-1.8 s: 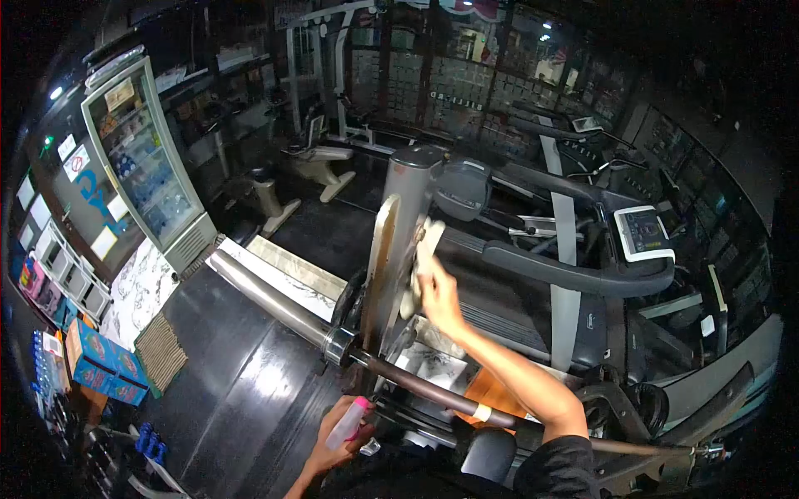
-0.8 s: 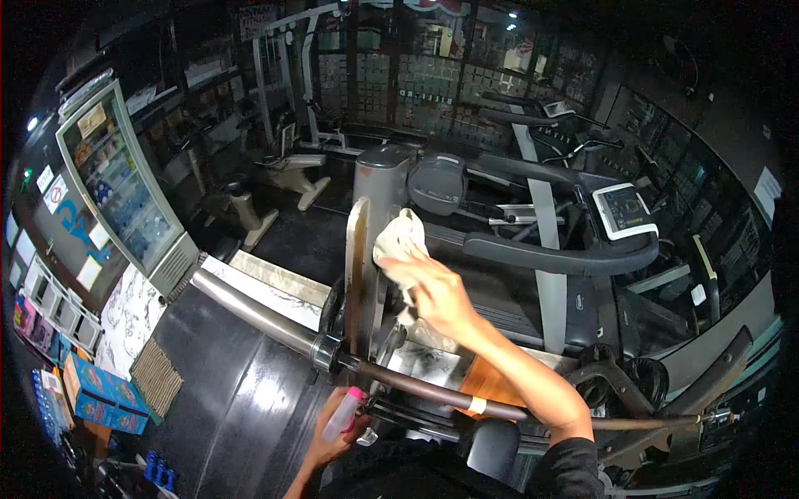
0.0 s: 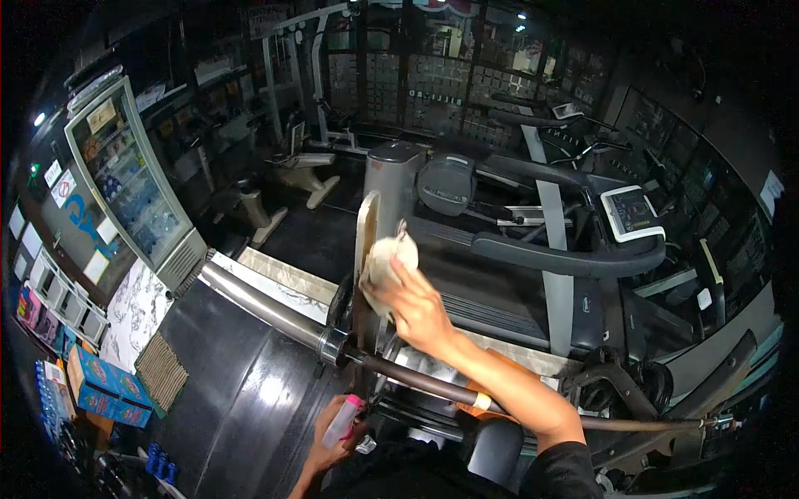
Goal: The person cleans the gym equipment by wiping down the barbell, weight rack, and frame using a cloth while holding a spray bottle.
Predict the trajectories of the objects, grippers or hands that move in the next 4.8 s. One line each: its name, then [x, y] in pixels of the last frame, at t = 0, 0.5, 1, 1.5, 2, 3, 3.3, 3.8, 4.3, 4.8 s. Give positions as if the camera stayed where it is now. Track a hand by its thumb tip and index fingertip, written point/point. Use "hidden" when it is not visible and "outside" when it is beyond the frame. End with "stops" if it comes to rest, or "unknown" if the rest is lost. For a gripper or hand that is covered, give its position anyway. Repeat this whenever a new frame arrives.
white cleaning cloth: [390, 262] [418, 263] [376, 290] [424, 280] [372, 281] [362, 341] [371, 340] [442, 364] [391, 353] [408, 376]
clear spray bottle with pink nozzle: [342, 422] [339, 434] [342, 439] [337, 448] [339, 452] [334, 452] [338, 453] [328, 447] [325, 436] [320, 428]
left hand: [368, 425]/[362, 408] [366, 440]/[359, 421] [367, 446]/[359, 426] [367, 451]/[359, 433] [363, 456]/[356, 437] [360, 456]/[352, 437] [365, 457]/[356, 437] [354, 452]/[348, 433] [350, 445]/[349, 425] [340, 441]/[344, 425]
right hand: [402, 303]/[371, 285] [460, 247]/[450, 226] [377, 326]/[365, 294] [453, 294]/[461, 270] [372, 322]/[359, 293] [366, 366]/[357, 342] [370, 356]/[369, 344] [443, 377]/[443, 359] [391, 369]/[386, 347] [421, 369]/[433, 355]

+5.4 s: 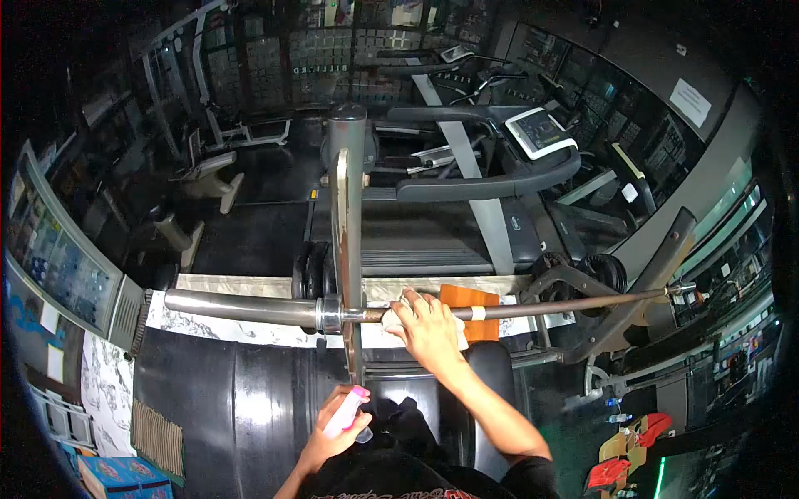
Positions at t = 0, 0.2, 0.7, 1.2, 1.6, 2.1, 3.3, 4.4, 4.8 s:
white cleaning cloth: [399, 318] [432, 316] [460, 318] [386, 321] [495, 305] [387, 337] [497, 301] [474, 377] [525, 308]
clear spray bottle with pink nozzle: [347, 412] [352, 413] [349, 418] [362, 419] [365, 418] [367, 419] [393, 412] [455, 390] [471, 390]
left hand: [370, 415]/[366, 397] [374, 416]/[368, 398] [371, 422]/[367, 404] [382, 422]/[378, 406] [384, 423]/[384, 405] [390, 422]/[387, 406] [416, 418]/[413, 402] [471, 387]/[474, 383] [486, 393]/[487, 389]
right hand: [396, 328]/[400, 303] [435, 330]/[429, 308] [456, 334]/[463, 300] [397, 329]/[391, 305] [504, 317]/[504, 295] [409, 334]/[399, 310] [491, 311]/[500, 290] [487, 361]/[480, 350] [514, 321]/[518, 301]

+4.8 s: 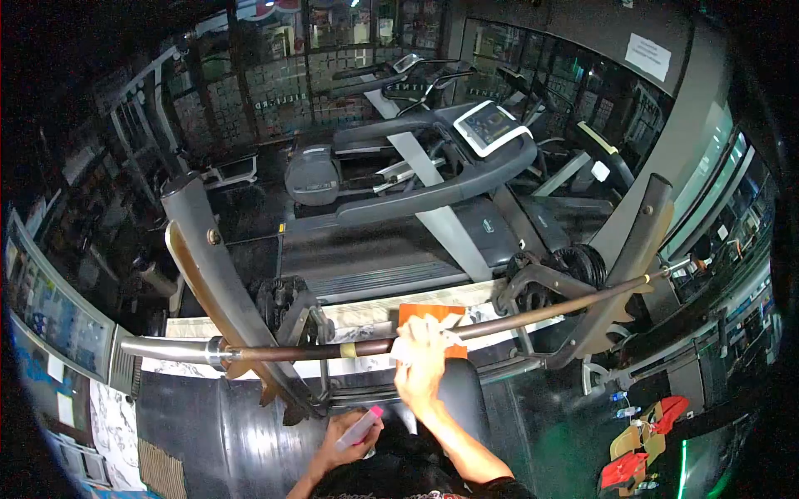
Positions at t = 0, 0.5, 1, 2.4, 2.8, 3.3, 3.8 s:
white cleaning cloth: [416, 339] [419, 416] [459, 412] [482, 339] [437, 336] [433, 335] [511, 340]
clear spray bottle with pink nozzle: [360, 429] [361, 404] [388, 399] [362, 400] [366, 400] [365, 396] [360, 401]
left hand: [378, 433]/[379, 428] [381, 410]/[382, 404] [406, 405]/[409, 385] [384, 405]/[384, 401] [387, 402]/[389, 406] [386, 402]/[387, 401] [380, 414]/[383, 405]
right hand: [405, 355]/[404, 333] [443, 395]/[436, 385] [490, 405]/[483, 393] [465, 349]/[465, 343] [400, 348]/[391, 341] [400, 334]/[406, 331] [533, 333]/[536, 317]

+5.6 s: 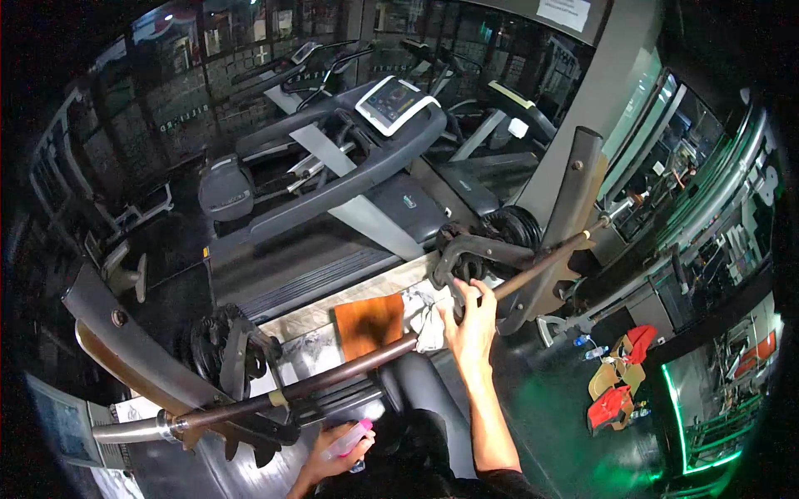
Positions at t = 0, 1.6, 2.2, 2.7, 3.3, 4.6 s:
white cleaning cloth: [436, 323] [417, 338] [468, 309] [426, 350] [465, 319] [445, 338]
clear spray bottle with pink nozzle: [350, 439] [424, 424] [384, 455] [381, 453] [388, 449] [366, 464]
left hand: [370, 443]/[371, 437] [442, 428]/[443, 418] [401, 458]/[404, 446] [402, 454]/[401, 446] [407, 450]/[405, 443] [386, 460]/[385, 453]
right hand: [445, 309]/[454, 292] [426, 341]/[420, 325] [456, 304]/[450, 301] [430, 330]/[418, 322] [435, 310]/[435, 311] [452, 336]/[452, 323]

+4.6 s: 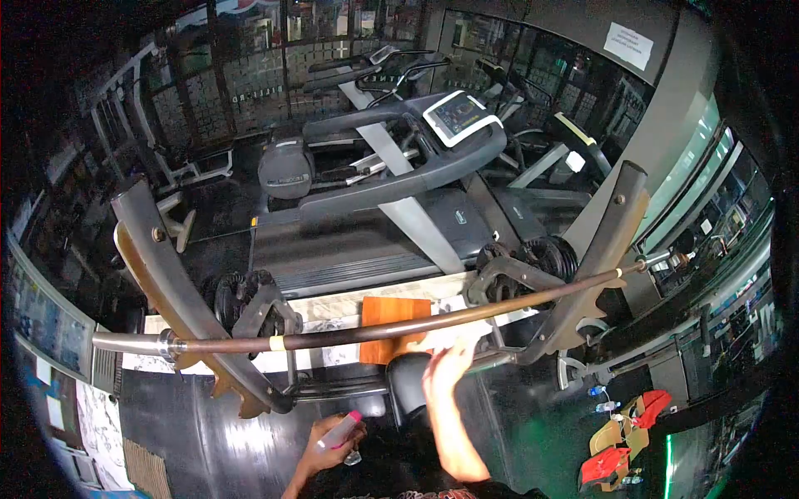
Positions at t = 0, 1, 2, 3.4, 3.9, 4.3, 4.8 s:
white cleaning cloth: [454, 337] [389, 347] [474, 329] [384, 345] [499, 306] [398, 349] [474, 310]
clear spray bottle with pink nozzle: [340, 433] [355, 437] [374, 436] [383, 437] [371, 429] [374, 426] [363, 412]
left hand: [360, 435]/[361, 429] [375, 441]/[374, 435] [398, 439]/[398, 435] [404, 444]/[407, 439] [392, 437]/[395, 430] [397, 435]/[400, 428] [379, 423]/[387, 413]
right hand: [462, 335]/[465, 324] [401, 353]/[390, 341] [500, 310]/[497, 295] [395, 360]/[383, 342] [494, 313]/[496, 299] [421, 346]/[415, 333] [464, 317]/[455, 310]

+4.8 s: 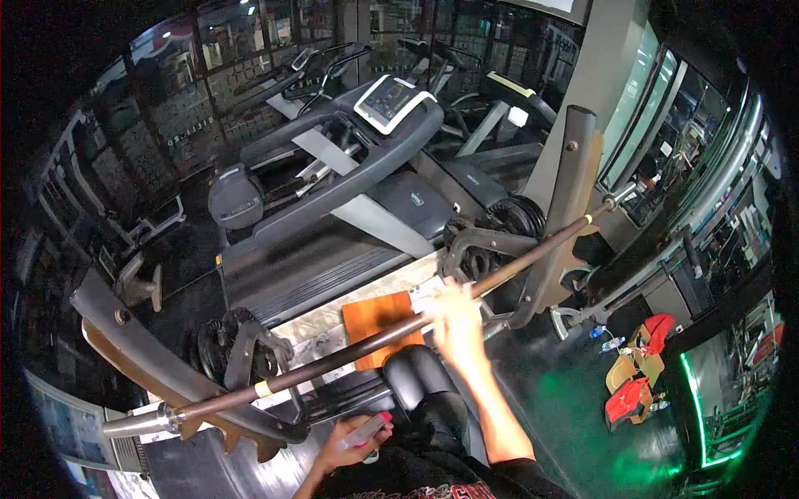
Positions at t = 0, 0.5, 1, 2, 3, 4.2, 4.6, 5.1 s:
white cleaning cloth: [446, 303] [458, 292] [406, 363] [430, 314] [503, 285] [515, 262] [496, 287] [473, 295]
clear spray bottle with pink nozzle: [366, 432] [367, 440] [360, 435] [386, 408] [528, 393] [449, 354] [440, 323] [440, 317]
left hand: [385, 438]/[389, 427] [389, 446]/[390, 438] [382, 440]/[384, 433] [409, 410]/[409, 402] [533, 383]/[529, 378] [470, 353]/[463, 338] [454, 330]/[455, 318] [462, 317]/[457, 312]
right hand: [437, 313]/[426, 308] [465, 287]/[462, 277] [432, 323]/[426, 312] [436, 318]/[426, 313] [505, 281]/[497, 267] [517, 264]/[511, 253] [503, 291]/[495, 278] [484, 304]/[477, 292]

